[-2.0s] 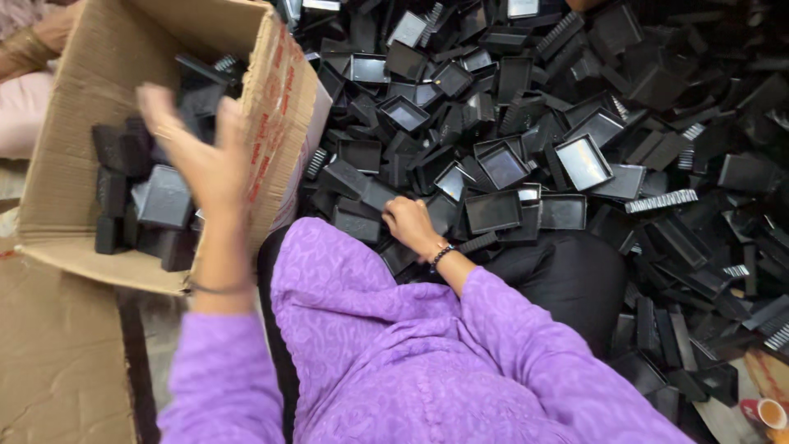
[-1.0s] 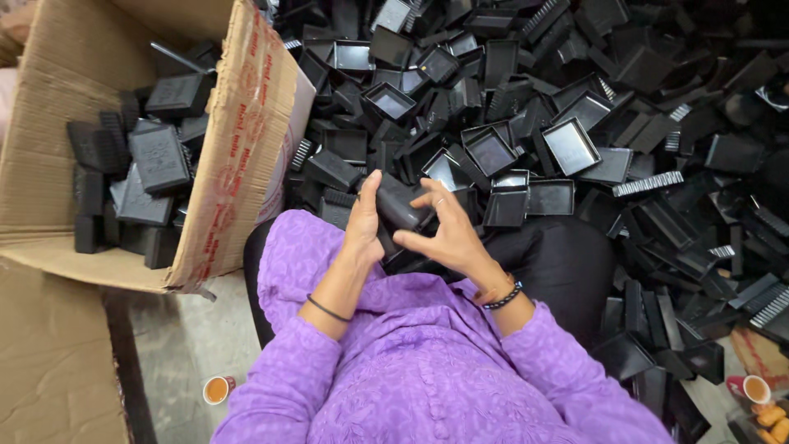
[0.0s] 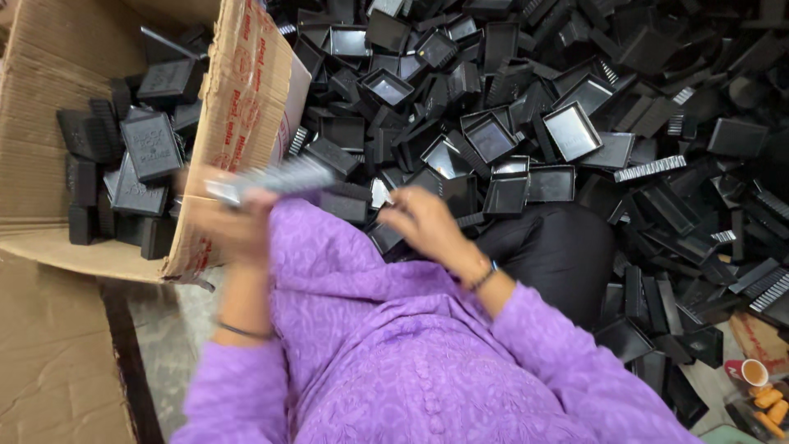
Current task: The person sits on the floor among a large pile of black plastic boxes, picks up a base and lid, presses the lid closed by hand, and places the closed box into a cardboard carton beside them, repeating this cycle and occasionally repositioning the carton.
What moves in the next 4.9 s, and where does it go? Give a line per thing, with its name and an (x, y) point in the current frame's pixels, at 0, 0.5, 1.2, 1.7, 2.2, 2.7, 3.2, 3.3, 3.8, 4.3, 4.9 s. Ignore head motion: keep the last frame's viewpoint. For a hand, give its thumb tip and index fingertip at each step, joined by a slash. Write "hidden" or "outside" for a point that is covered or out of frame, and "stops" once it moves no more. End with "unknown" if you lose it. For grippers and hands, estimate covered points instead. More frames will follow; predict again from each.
black plastic box base: (271, 183) (124, 114) (124, 114) (124, 114) (124, 114) (124, 114) hidden hidden hidden hidden hidden
black plastic box lid: (271, 180) (124, 114) (124, 114) (124, 114) (124, 114) (124, 114) hidden hidden hidden hidden hidden
black plastic box: (387, 234) (353, 204) (364, 193) (378, 197) (373, 214) (263, 186) (146, 61) (146, 61) hidden hidden hidden
black plastic box base: hidden hidden hidden hidden hidden (388, 230) (396, 187) (375, 186) (344, 238) (391, 206) (379, 205)
black plastic box lid: hidden hidden hidden hidden hidden hidden hidden hidden (443, 218) (409, 214) (382, 206)
left hand: (272, 190)/(234, 188) (326, 184)/(326, 183) (358, 180)/(357, 179) (332, 165)/(360, 154) (322, 177)/(363, 175) (250, 191)/(218, 183) (397, 193)/(359, 154) (383, 183)/(361, 154) (335, 205)/(332, 199) (381, 171)/(396, 166) (379, 194)/(367, 165)
right hand: (385, 221)/(394, 202) (371, 228)/(377, 219) (379, 211)/(390, 190) (380, 224)/(386, 192) (372, 250)/(380, 209) (399, 215)/(406, 206) (410, 204)/(411, 198) (405, 214)/(404, 204) (437, 210)/(438, 202) (407, 237)/(412, 203) (387, 243)/(391, 205)

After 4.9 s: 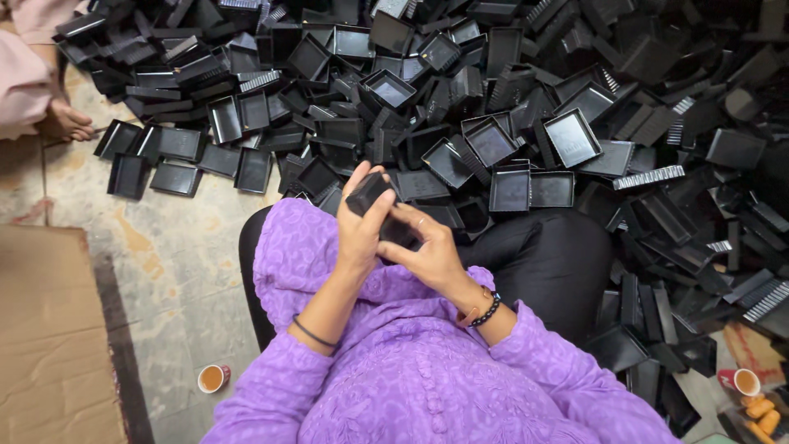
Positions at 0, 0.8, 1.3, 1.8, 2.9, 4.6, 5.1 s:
open cardboard carton with red-printed tape: (147, 132) (147, 132) (147, 132) (147, 132) (285, 38) outside outside
black plastic box base: (378, 206) (400, 249) (421, 217) (421, 214) hidden hidden hidden
black plastic box lid: (382, 207) (400, 249) (421, 217) (421, 214) hidden hidden hidden
left hand: (379, 195)/(368, 166) (392, 233)/(381, 228) (279, 209)/(251, 195) (159, 184)/(12, 178) (224, 168)/(208, 175) unknown
right hand: (386, 244)/(391, 206) (405, 256)/(403, 237) (427, 219)/(428, 206) (428, 217)/(431, 205) (392, 131)/(380, 73) (480, 42)/(463, 33) (582, 95)/(568, 68)

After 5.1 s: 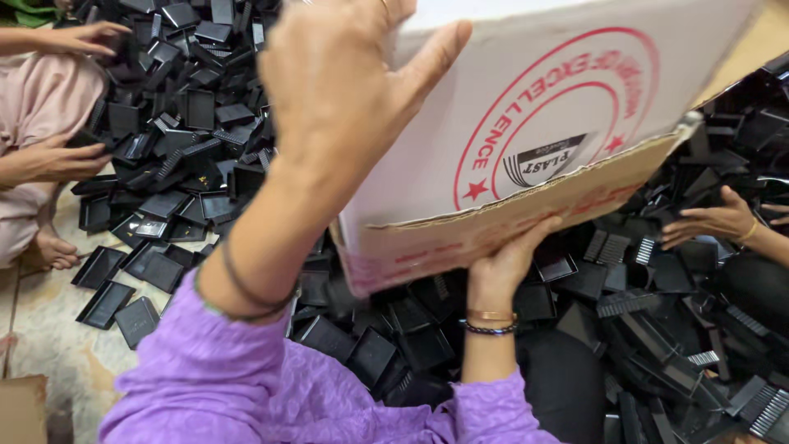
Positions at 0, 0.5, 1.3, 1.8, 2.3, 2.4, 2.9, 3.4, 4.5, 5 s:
open cardboard carton with red-printed tape: (518, 142) (322, 87) (403, 144) (440, 193) (251, 207) (184, 221) (84, 295) (61, 324) (91, 302) (91, 302)
left hand: (444, 42)/(387, 21) (268, 23)/outside (327, 67)/(292, 60) unknown
right hand: (549, 221)/(533, 192) (392, 88)/(379, 82) (453, 199)/(445, 187) (543, 255)/(538, 210) (302, 161)/(312, 101) (211, 212)/(193, 187) (214, 298)/(192, 311) (183, 294)/(190, 292) (310, 343)/(307, 308) (412, 330)/(418, 322)

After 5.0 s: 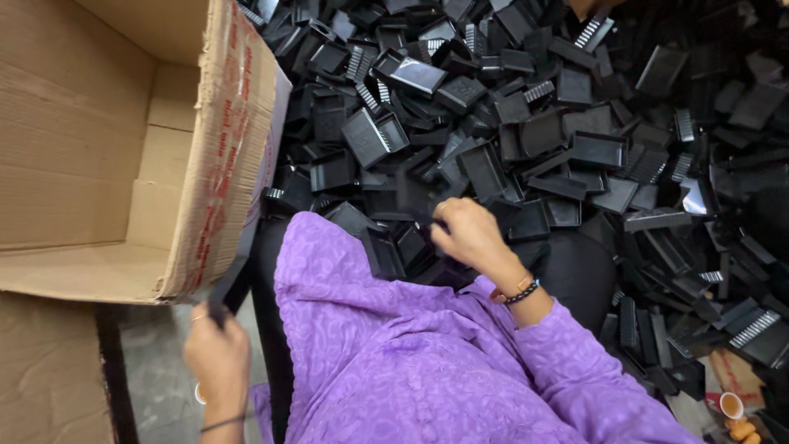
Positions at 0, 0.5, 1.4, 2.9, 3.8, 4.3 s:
black plastic box base: (229, 291) (354, 229) (397, 241) (176, 165) (150, 201) (150, 201)
black plastic box lid: hidden (502, 145) (403, 233) (176, 165) (150, 201) (150, 201)
left hand: (224, 309)/(213, 302) (344, 217)/(356, 194) (361, 209)/(384, 201) (173, 161)/(122, 114) (238, 373)/(184, 393) (237, 358)/(204, 368)
right hand: (436, 228)/(442, 222) (507, 161)/(506, 154) (402, 245)/(426, 191) (346, 261)/(347, 220) (415, 263)/(413, 250) (414, 258)/(411, 247)

